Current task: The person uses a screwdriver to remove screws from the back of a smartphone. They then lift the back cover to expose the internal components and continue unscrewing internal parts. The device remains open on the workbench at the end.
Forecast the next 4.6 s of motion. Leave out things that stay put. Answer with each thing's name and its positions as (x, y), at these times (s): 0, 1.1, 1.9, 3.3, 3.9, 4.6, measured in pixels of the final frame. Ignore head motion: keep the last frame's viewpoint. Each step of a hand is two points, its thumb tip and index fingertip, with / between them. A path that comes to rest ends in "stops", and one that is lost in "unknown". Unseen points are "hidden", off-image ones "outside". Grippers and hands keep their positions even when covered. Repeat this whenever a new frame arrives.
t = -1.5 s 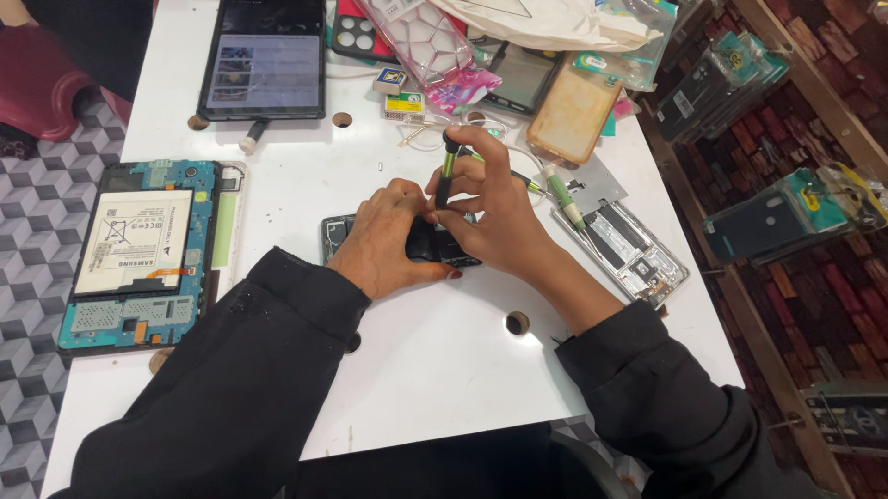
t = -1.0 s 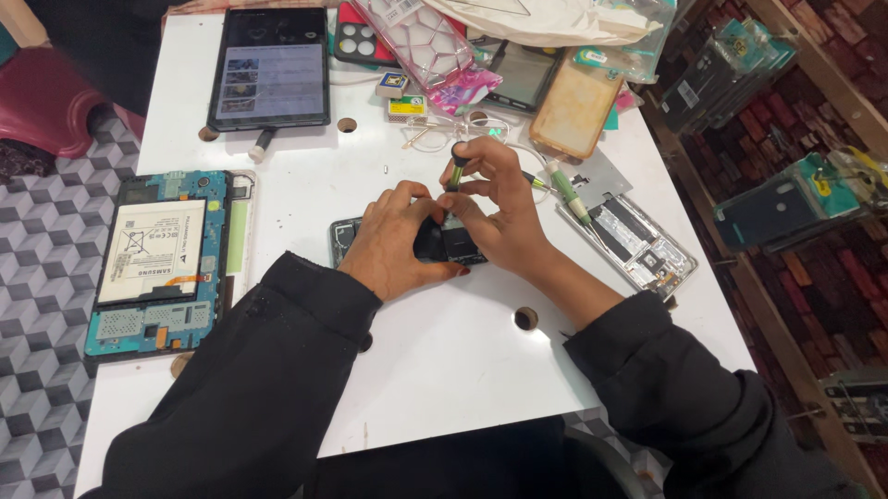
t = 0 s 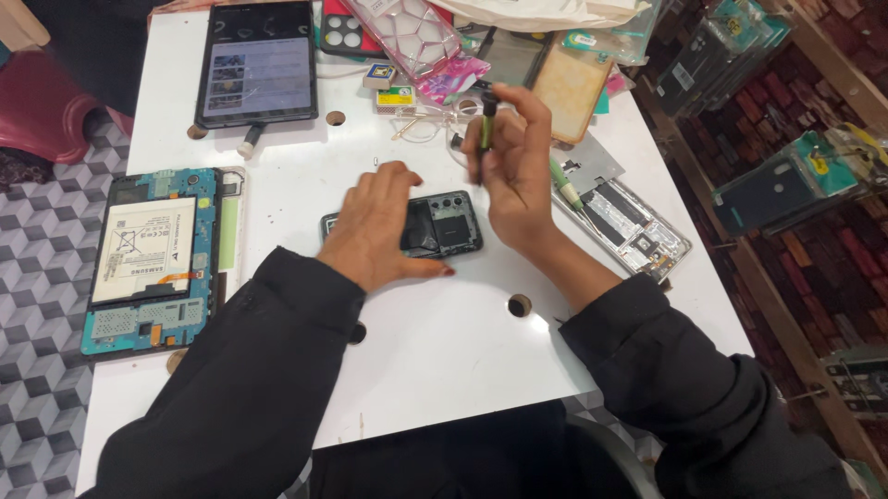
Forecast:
black smartphone with open back: (404, 229) (395, 230) (389, 168) (406, 183) (411, 208) (414, 224)
green and black screwdriver: (486, 128) (457, 177) (486, 153) (495, 145) (462, 180) (460, 191)
left hand: (445, 273)/(418, 184) (308, 212)/(295, 148) (349, 178)/(330, 136) (361, 193)/(341, 178) (361, 223)/(347, 213) (392, 223)/(398, 177)
right hand: (481, 150)/(500, 86) (459, 258)/(427, 163) (448, 170)/(469, 114) (477, 180)/(473, 151) (454, 232)/(438, 171) (462, 258)/(438, 190)

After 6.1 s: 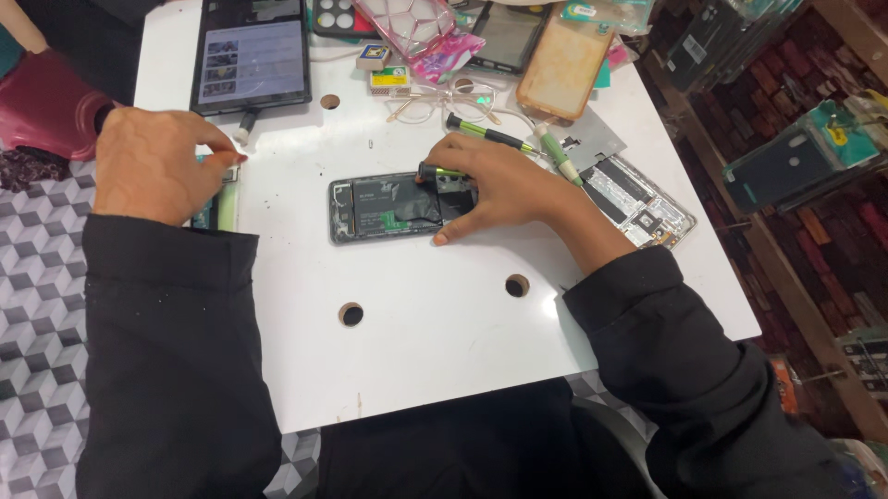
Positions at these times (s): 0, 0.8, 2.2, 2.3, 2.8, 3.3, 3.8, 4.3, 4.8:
left hand: (237, 157)/(222, 153) (261, 182)/(292, 180) (230, 203)/(211, 183) (228, 202)/(213, 180) (228, 209)/(231, 185) (226, 196)/(245, 179) (227, 190)/(226, 182) (237, 187)/(248, 180) (243, 190)/(249, 182)

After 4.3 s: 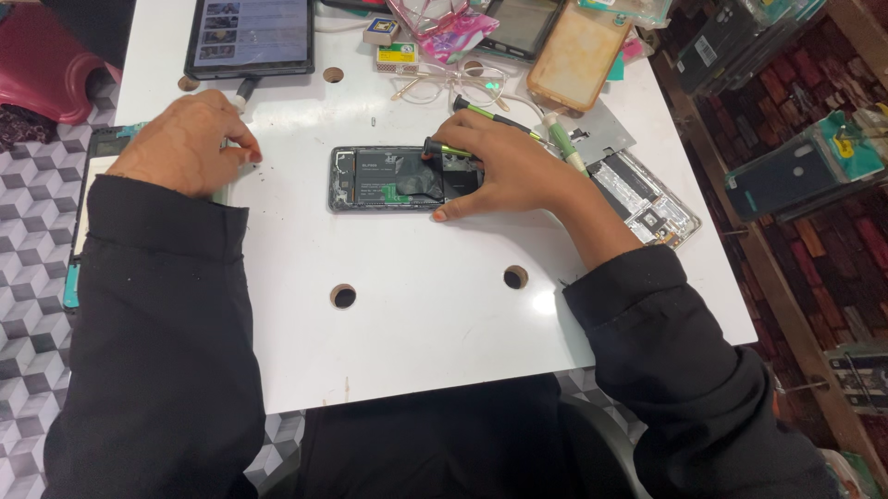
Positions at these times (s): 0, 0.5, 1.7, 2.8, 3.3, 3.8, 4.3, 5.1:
left hand: (242, 159)/(253, 152) (247, 162)/(254, 155) (246, 174)/(253, 162) (236, 173)/(245, 164) (235, 170)/(244, 164) (248, 180)/(249, 172) (270, 148)/(274, 147) (379, 181)/(382, 181)
right hand: (442, 224)/(435, 147) (442, 223)/(434, 150) (443, 222)/(434, 147) (442, 224)/(434, 148) (443, 222)/(434, 146) (444, 225)/(434, 149) (434, 211)/(430, 140) (428, 195)/(436, 160)

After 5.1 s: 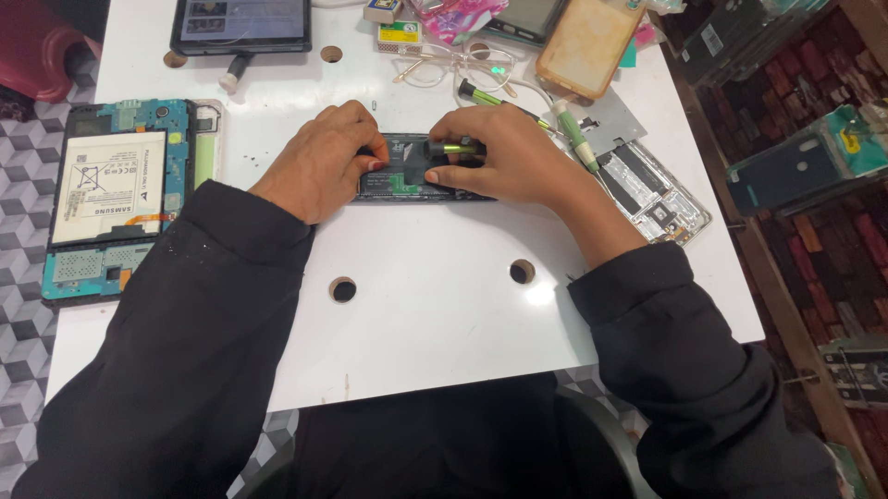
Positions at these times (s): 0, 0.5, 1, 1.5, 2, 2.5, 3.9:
left hand: (377, 166)/(380, 165) (378, 168)/(383, 164) (370, 177)/(385, 153) (298, 123)/(302, 97) (227, 156)/(225, 127) (238, 165)/(231, 148) (415, 151)/(413, 153)
right hand: (429, 180)/(437, 144) (429, 180)/(436, 144) (429, 180)/(437, 143) (429, 178)/(435, 143) (430, 180)/(435, 143) (429, 179)/(434, 144) (421, 163)/(427, 144)

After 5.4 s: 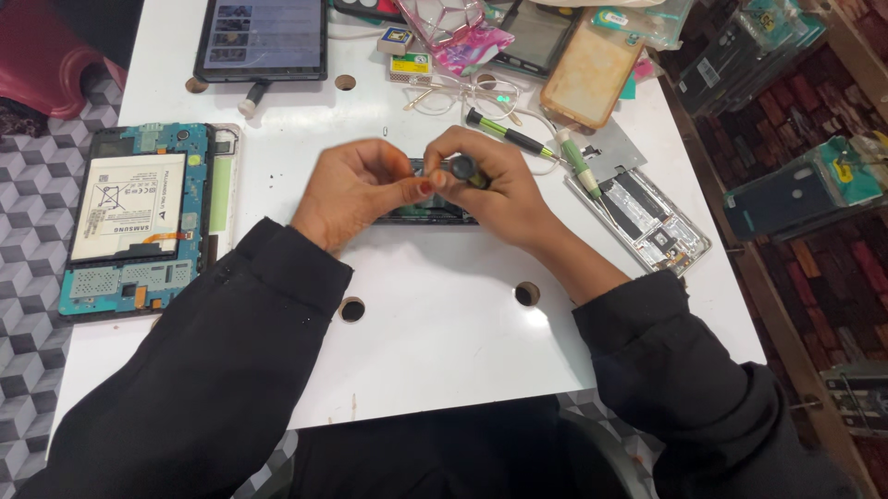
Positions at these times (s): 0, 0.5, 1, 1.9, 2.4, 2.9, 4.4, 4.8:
black smartphone with open back: (423, 205) (432, 191) (447, 207) stops
green and black screwdriver: (472, 175) (502, 140) (470, 166) (458, 175) (460, 171) (458, 170) stops
left hand: (433, 194)/(409, 186) (404, 238)/(386, 144) (427, 256)/(408, 163) (439, 263)/(416, 170) (437, 261)/(415, 170) (438, 262)/(416, 168) (423, 268)/(417, 164) (422, 269)/(418, 163)
right hand: (428, 183)/(434, 177) (472, 128)/(462, 142) (464, 173)/(446, 147) (437, 186)/(430, 165) (437, 185)/(433, 170) (434, 182)/(432, 167) (436, 190)/(431, 179) (433, 178)/(429, 164)

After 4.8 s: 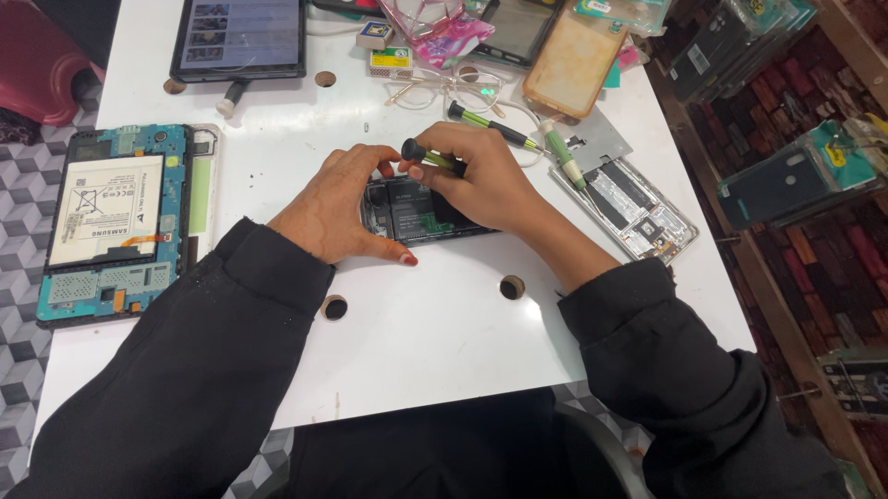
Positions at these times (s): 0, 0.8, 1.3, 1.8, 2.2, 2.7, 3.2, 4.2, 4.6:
green and black screwdriver: (437, 158) (427, 189) (419, 205) (417, 208) (407, 217) (400, 208) (402, 213) (411, 219) (411, 217)
left hand: (406, 266)/(399, 159) (380, 261)/(398, 142) stops
right hand: (413, 174)/(409, 160) (408, 216)/(398, 203) (398, 233)/(390, 219) (404, 231)/(388, 220) (396, 237)/(385, 223) (396, 223)/(386, 212) (399, 228)/(389, 216) (417, 230)/(396, 223) (409, 231)/(392, 219)

